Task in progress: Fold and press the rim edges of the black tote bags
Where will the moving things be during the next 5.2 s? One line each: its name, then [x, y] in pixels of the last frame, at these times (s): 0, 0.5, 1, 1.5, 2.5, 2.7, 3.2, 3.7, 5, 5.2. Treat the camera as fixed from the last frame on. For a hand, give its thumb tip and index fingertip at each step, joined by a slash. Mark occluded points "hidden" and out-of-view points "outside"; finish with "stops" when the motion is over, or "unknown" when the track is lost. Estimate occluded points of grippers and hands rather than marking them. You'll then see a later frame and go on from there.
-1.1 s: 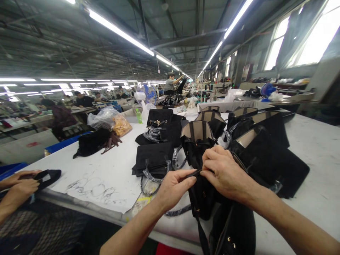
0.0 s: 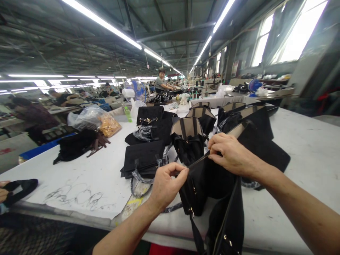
black tote bag with tan inner rim: [215, 188] [216, 186] [217, 186] [219, 181] [221, 184] [219, 183] [222, 187] [243, 185] [259, 180] [259, 180]
left hand: [187, 170]/[187, 176] [187, 170]/[189, 172] [199, 165]/[194, 168] [209, 159]/[209, 159] [218, 158]/[216, 155] [222, 150]/[216, 154] [211, 149]/[210, 153] [211, 151]/[210, 149] [244, 145]/[238, 147] [245, 143]/[238, 146]
right hand: [210, 154]/[214, 160] [209, 154]/[214, 159] [211, 153]/[216, 158] [223, 154]/[224, 155] [228, 147]/[227, 149] [227, 146]/[225, 149] [268, 222]/[256, 187] [284, 234]/[291, 206] [297, 178]/[301, 174] [298, 175]/[301, 170]

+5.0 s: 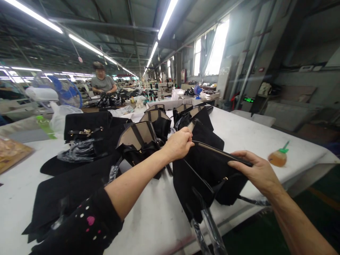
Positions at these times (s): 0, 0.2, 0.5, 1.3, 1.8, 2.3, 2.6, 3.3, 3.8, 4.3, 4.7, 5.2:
left hand: [194, 144]/[190, 147] [194, 142]/[190, 146] [195, 142]/[190, 144] [194, 141]/[189, 143] [194, 140]/[189, 143] [194, 140]/[189, 143] [195, 140]/[190, 144] [182, 151]/[183, 145] [184, 150]/[184, 147] [185, 151]/[183, 150] [185, 148]/[181, 149] [183, 146]/[180, 148]
right hand: [229, 162]/[231, 157] [229, 159]/[230, 154] [229, 156]/[229, 151] [220, 150]/[220, 148] [213, 146]/[213, 145] [206, 145]/[208, 146] [201, 145]/[202, 144] [205, 149]/[212, 153] [205, 148]/[213, 153] [205, 149]/[212, 153] [205, 149]/[212, 153] [197, 149]/[195, 147]

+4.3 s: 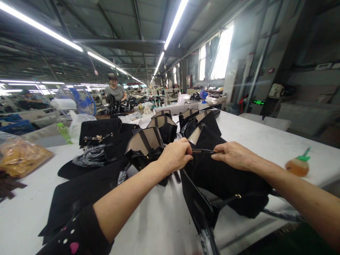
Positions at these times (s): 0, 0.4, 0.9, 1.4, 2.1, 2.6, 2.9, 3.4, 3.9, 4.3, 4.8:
black tote bag with tan inner rim: [215, 178] [215, 179] [215, 178] [213, 178] [213, 178] [209, 177] [209, 176] [209, 176] [206, 177] [198, 179] [192, 183]
left hand: [192, 158]/[190, 157] [192, 154]/[187, 156] [189, 152]/[187, 154] [191, 154]/[187, 155] [192, 153]/[188, 154] [185, 158]/[182, 153] [185, 156]/[184, 154] [184, 156]/[184, 153] [178, 164]/[180, 161] [179, 159]/[181, 159] [179, 162]/[178, 157]
right hand: [213, 155]/[221, 161] [213, 155]/[221, 160] [204, 155]/[203, 153] [202, 154]/[202, 155] [201, 151]/[204, 154] [194, 152]/[196, 155] [194, 151]/[194, 153] [194, 151]/[193, 153] [195, 153]/[196, 155] [196, 156]/[191, 150] [185, 156]/[186, 158]

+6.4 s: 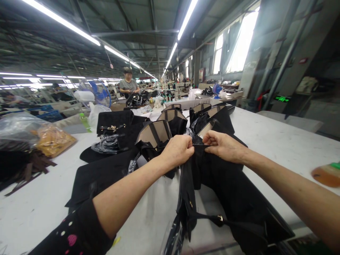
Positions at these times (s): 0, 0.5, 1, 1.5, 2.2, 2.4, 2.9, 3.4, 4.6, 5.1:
black tote bag with tan inner rim: [210, 176] [206, 176] [193, 182] [191, 181] [192, 180] [190, 182] [189, 184] [194, 184] [253, 180] [211, 199]
left hand: [190, 148]/[189, 151] [187, 164]/[188, 153] [182, 162]/[186, 159] [193, 154]/[189, 153] [189, 156]/[191, 156] [183, 158]/[189, 159] [186, 159]/[192, 159] [169, 168]/[168, 171] [175, 186]/[181, 190] [165, 225]/[172, 178]
right hand: [206, 151]/[204, 145] [201, 148]/[205, 152] [203, 155]/[208, 157] [201, 153]/[207, 156] [203, 152]/[208, 155] [203, 154]/[208, 156] [190, 156]/[195, 157] [203, 154]/[206, 158] [276, 174]/[268, 157] [233, 183]/[232, 173]

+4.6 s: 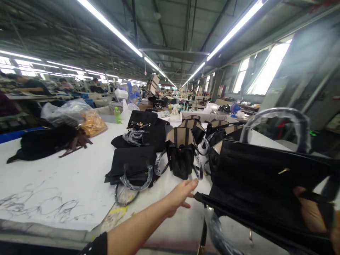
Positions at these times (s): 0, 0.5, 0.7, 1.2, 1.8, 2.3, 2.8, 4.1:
black tote bag with tan inner rim: [263, 195] [224, 198] [227, 186] [202, 185] [197, 185] [197, 185] [193, 192] [203, 183]
left hand: [197, 178]/[198, 186] [193, 198]/[195, 172] [197, 192]/[203, 157] [198, 176]/[206, 163] [176, 190]/[177, 176] [177, 188]/[178, 179] [177, 189]/[177, 181] [175, 175]/[173, 180]
right hand: [285, 192]/[280, 178] [243, 194]/[243, 185] unknown

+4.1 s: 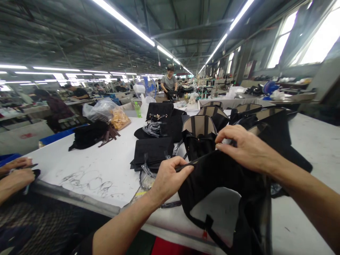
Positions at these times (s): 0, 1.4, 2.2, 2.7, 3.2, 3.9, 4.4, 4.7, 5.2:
black tote bag with tan inner rim: [226, 177] [218, 178] [222, 186] [225, 182] [222, 179] [223, 181] [225, 180] [221, 175] [236, 185]
left hand: [192, 167]/[190, 171] [192, 167]/[188, 172] [197, 175]/[194, 176] [212, 174]/[208, 174] [210, 160]/[212, 157] [215, 160]/[218, 159] [224, 155]/[219, 159] [203, 152]/[200, 156] [232, 175]/[229, 158]
right hand: [216, 147]/[217, 149] [225, 152]/[232, 157] [223, 149]/[227, 155] [216, 156]/[222, 160] [236, 150]/[240, 154] [227, 153]/[230, 158] [231, 151]/[231, 153] [261, 165]/[255, 155] [262, 202]/[261, 186]

